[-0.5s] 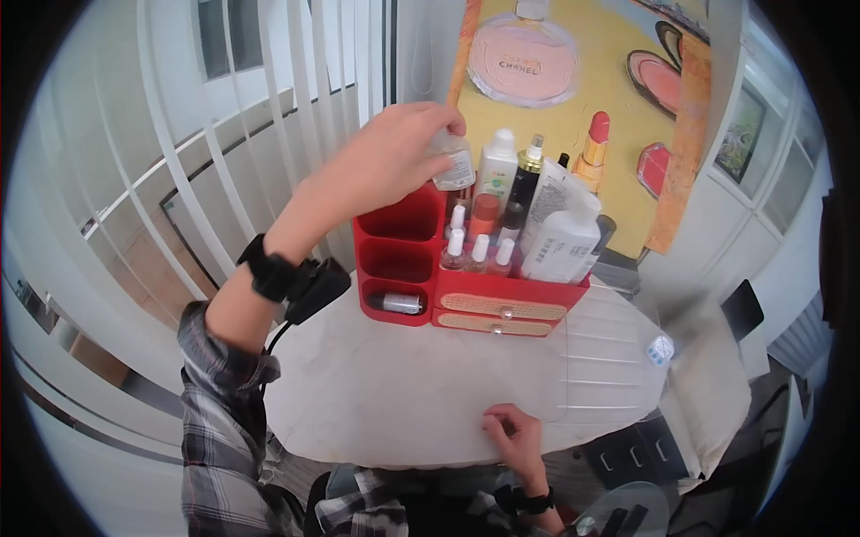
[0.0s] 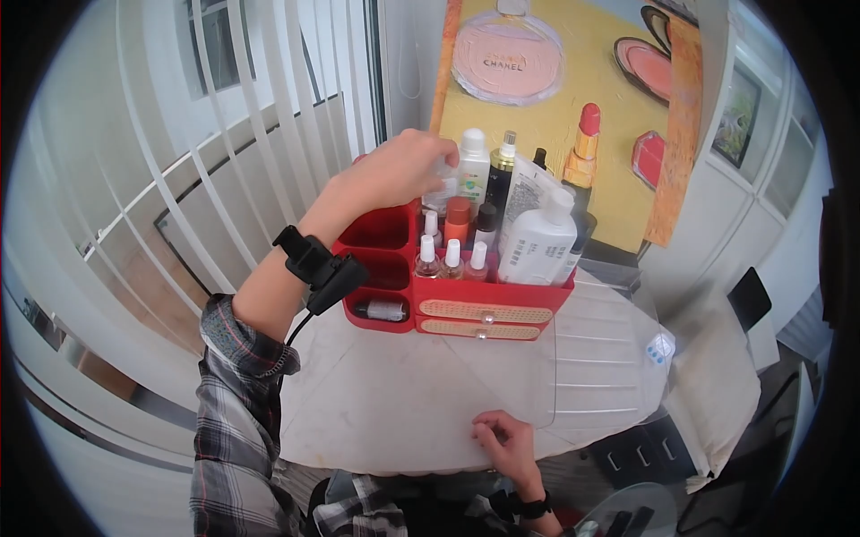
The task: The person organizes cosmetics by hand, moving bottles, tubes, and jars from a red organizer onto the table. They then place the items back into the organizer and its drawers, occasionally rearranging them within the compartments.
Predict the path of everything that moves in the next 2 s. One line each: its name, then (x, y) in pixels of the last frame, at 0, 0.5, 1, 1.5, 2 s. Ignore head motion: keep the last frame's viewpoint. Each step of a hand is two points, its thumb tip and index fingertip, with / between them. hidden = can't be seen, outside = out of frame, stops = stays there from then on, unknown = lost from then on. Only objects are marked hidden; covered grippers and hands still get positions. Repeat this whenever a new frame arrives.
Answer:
small clear bottle with white label: (439, 185) (439, 190) (439, 192) (469, 173) (494, 190)
left hand: (437, 181)/(445, 163) (438, 191)/(445, 172) (437, 195)/(446, 175) (465, 169)/(474, 144) (495, 188)/(499, 166)

